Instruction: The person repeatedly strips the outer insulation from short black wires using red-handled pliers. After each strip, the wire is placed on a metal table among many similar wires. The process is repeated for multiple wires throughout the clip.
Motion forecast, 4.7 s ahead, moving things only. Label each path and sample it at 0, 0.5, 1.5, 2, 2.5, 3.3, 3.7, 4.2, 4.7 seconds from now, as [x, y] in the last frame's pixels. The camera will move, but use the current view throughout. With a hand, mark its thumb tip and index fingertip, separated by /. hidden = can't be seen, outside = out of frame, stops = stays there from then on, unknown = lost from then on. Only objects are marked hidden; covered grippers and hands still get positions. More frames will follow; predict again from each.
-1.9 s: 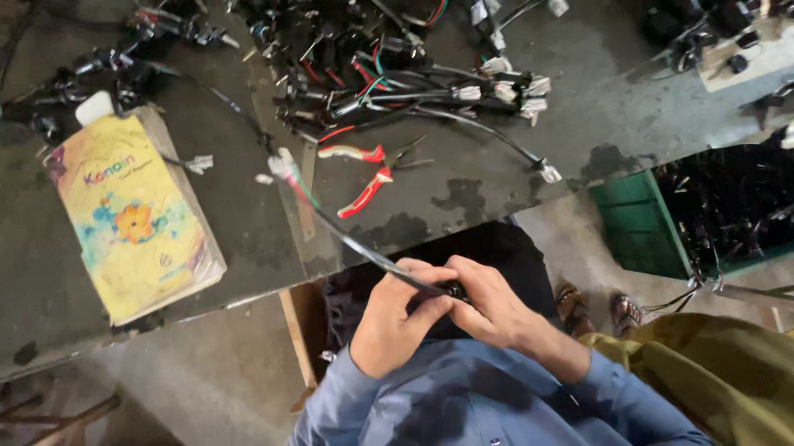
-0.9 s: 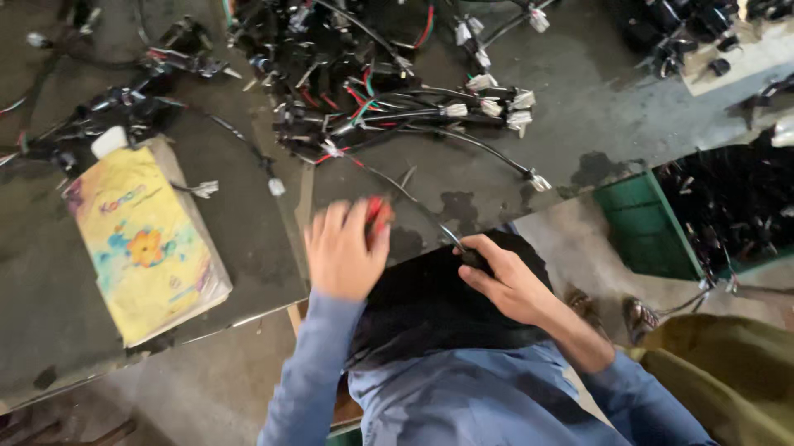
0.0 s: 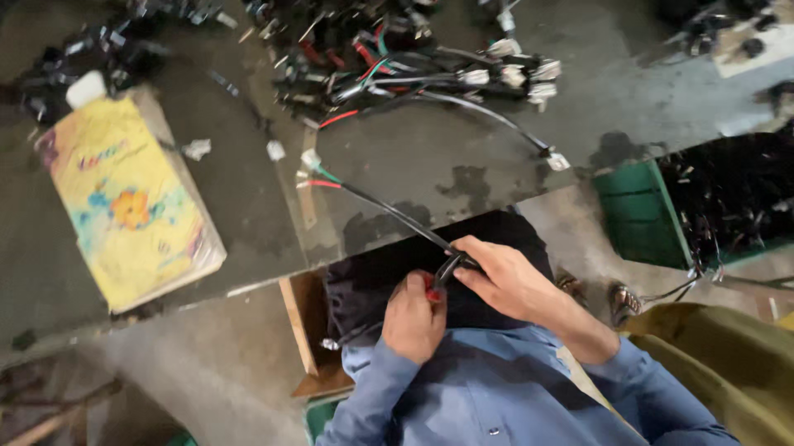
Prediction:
red-handled needle-nose pliers: [435, 285] [431, 293] [418, 295] [418, 167] stops
black wire with key switch: [397, 216] [386, 222] [484, 126] hidden hidden hidden hidden hidden hidden
black wire with key switch: [437, 98] [437, 98] [437, 98] [428, 83] [454, 262] [379, 252] [335, 275] [347, 250] [354, 251]
left hand: [437, 294]/[428, 281] [443, 303]/[430, 286] [427, 292]/[415, 277] [389, 98]/[379, 82] [427, 284]/[434, 282] [399, 276]/[418, 283] [364, 288]/[389, 294] [430, 296]/[415, 271] [430, 300]/[417, 281]
right hand: [458, 274]/[454, 253] [458, 276]/[458, 244] [544, 225]/[542, 214] [481, 115]/[468, 97] [509, 203]/[476, 219] [428, 300]/[433, 277] [444, 311]/[439, 298] [444, 301]/[432, 283] [438, 314]/[432, 284]

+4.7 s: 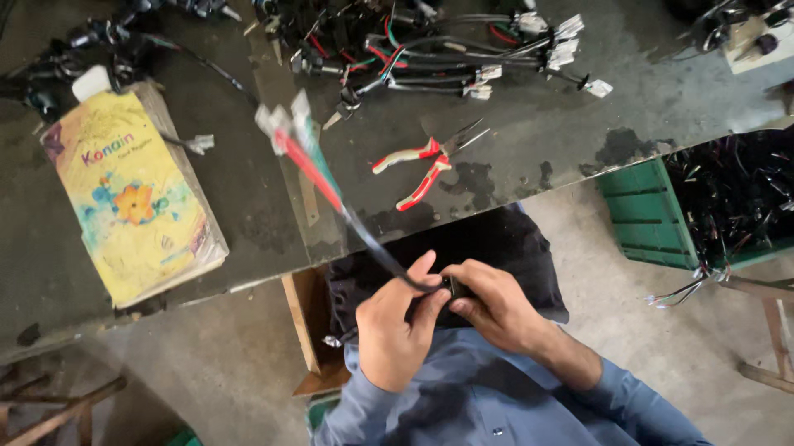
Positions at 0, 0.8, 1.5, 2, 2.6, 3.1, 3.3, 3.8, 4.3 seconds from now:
red-handled needle-nose pliers: [435, 156] [435, 156] [435, 156] [431, 209] [444, 278] [446, 282] [448, 287] [451, 287] [431, 301]
black wire with key switch: [367, 242] [366, 259] [377, 260] [478, 143] [417, 211] [408, 199] [406, 205] [395, 249] [387, 234]
left hand: [443, 293]/[430, 274] [453, 296]/[455, 273] [455, 305]/[454, 296] [444, 222]/[430, 218] [458, 293]/[451, 276] [455, 289]/[439, 284] [459, 296]/[444, 287] [460, 289]/[451, 266] [444, 295]/[432, 287]
right hand: [450, 308]/[444, 277] [452, 301]/[455, 277] [455, 308]/[459, 305] [496, 239]/[496, 216] [471, 277]/[464, 238] [473, 264]/[468, 241] [475, 268]/[475, 239] [475, 307]/[481, 280] [451, 285]/[457, 262]

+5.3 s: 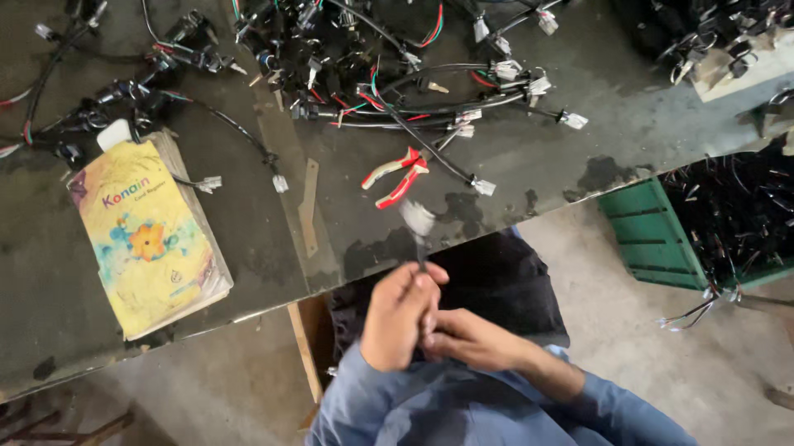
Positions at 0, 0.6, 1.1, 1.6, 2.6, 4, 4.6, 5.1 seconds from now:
red-handled needle-nose pliers: [413, 166] [413, 166] [413, 166] [413, 166] [413, 166] [413, 166] [440, 297] [436, 301]
black wire with key switch: [422, 273] [455, 293] [452, 296] [341, 265] [345, 244] [424, 216] [383, 254] [390, 233]
left hand: [423, 273]/[440, 269] [444, 305]/[451, 303] [446, 306]/[447, 298] [364, 289]/[386, 295] [414, 295]/[400, 270] [435, 239]/[404, 195] [453, 309]/[447, 292] [440, 308]/[426, 295]
right hand: [424, 334]/[421, 331] [496, 256]/[475, 263] [489, 237]/[473, 244] [425, 337]/[420, 318] [427, 306]/[426, 277] [482, 279]/[468, 270] [456, 293]/[446, 263] [454, 285]/[451, 268]

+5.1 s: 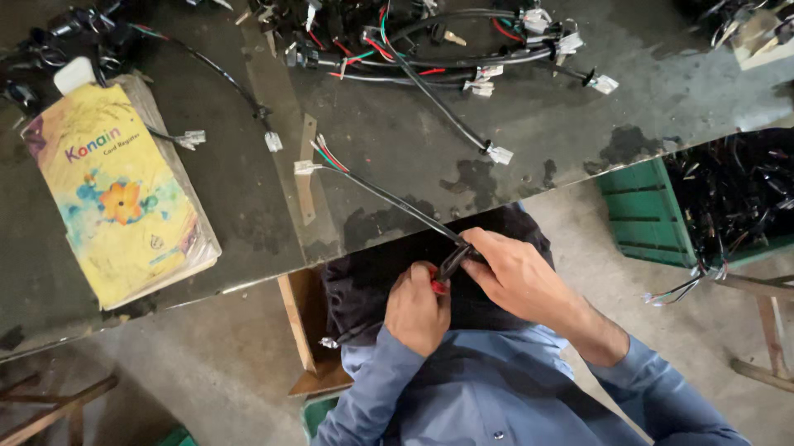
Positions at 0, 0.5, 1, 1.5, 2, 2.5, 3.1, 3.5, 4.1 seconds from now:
red-handled needle-nose pliers: [442, 278] [445, 267] [442, 277] [386, 199] [369, 155] stops
black wire with key switch: [399, 203] [404, 191] [379, 267] hidden hidden hidden hidden hidden hidden
black wire with key switch: [424, 90] [424, 90] [424, 90] [424, 90] [488, 286] [481, 260] [347, 295] [381, 219] [386, 247]
left hand: [445, 285]/[432, 271] [455, 281]/[440, 265] [453, 275]/[443, 258] [397, 214]/[380, 193] [412, 235]/[398, 211] [460, 292]/[457, 278] [371, 298]/[402, 297] [422, 259]/[421, 240] [434, 280]/[420, 254]
right hand: [466, 264]/[464, 246] [469, 260]/[475, 236] [471, 297]/[469, 273] [524, 136]/[564, 92] [561, 307]/[543, 252] [517, 205]/[491, 217] [432, 295]/[439, 265] [444, 284]/[439, 260] [437, 297]/[435, 266]

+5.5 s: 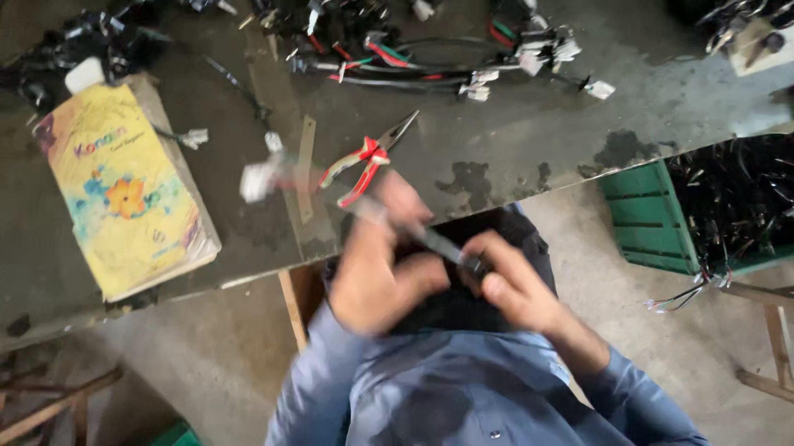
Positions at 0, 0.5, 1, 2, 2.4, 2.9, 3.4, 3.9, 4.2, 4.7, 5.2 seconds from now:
red-handled needle-nose pliers: [372, 156] [434, 296] [440, 281] [449, 285] [429, 274] [435, 107] stops
black wire with key switch: [403, 225] [422, 198] [405, 199] [390, 275] [494, 110] hidden hidden hidden hidden hidden hidden
black wire with key switch: hidden hidden hidden hidden hidden hidden hidden [470, 173] [485, 263] [498, 259] [345, 271]
left hand: [433, 270]/[411, 221] [446, 304]/[438, 288] [446, 288]/[432, 275] [456, 285]/[447, 264] [430, 274]/[423, 260] outside [417, 29]/[410, 25] [445, 211]/[452, 217] [463, 285]/[470, 281] [466, 298]/[465, 276] [354, 280]/[385, 290]
right hand: [471, 282]/[455, 253] [475, 280]/[467, 250] [464, 268]/[460, 242] [479, 310]/[480, 286] [562, 218]/[584, 188] [344, 397]/[353, 351] outside/[396, 421] [521, 224]/[498, 216] [527, 242]/[487, 246] [552, 213]/[525, 228] [434, 312]/[433, 301]

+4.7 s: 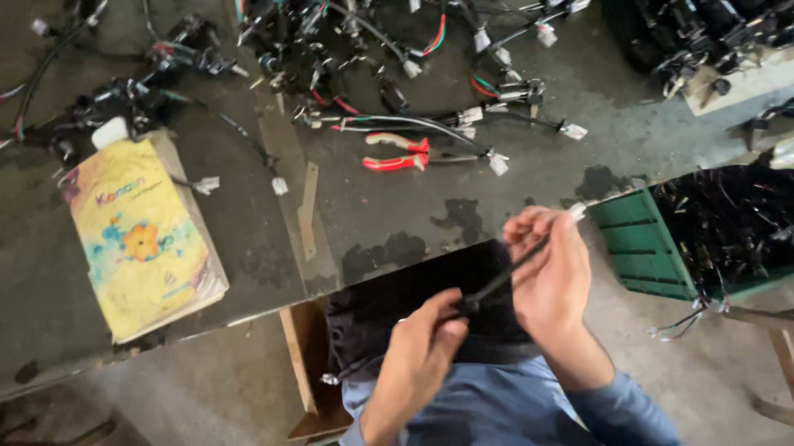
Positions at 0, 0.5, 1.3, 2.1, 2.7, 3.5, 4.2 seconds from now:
red-handled needle-nose pliers: [416, 154] [416, 154] [416, 154] [416, 154] [416, 154] [407, 287] [441, 311]
black wire with key switch: [486, 290] [346, 307] [379, 269] [382, 286] [404, 272] [451, 210] [420, 227]
left hand: [461, 329]/[460, 309] [354, 314]/[383, 323] [429, 309]/[410, 281] [449, 320]/[451, 309] [480, 324]/[476, 297] [419, 294]/[407, 285] [452, 324]/[440, 308]
right hand: [528, 243]/[507, 259] [433, 346]/[432, 336] [441, 322]/[436, 305] [452, 331]/[458, 315] [496, 327]/[476, 317] [487, 288]/[485, 264] [473, 295]/[467, 268]

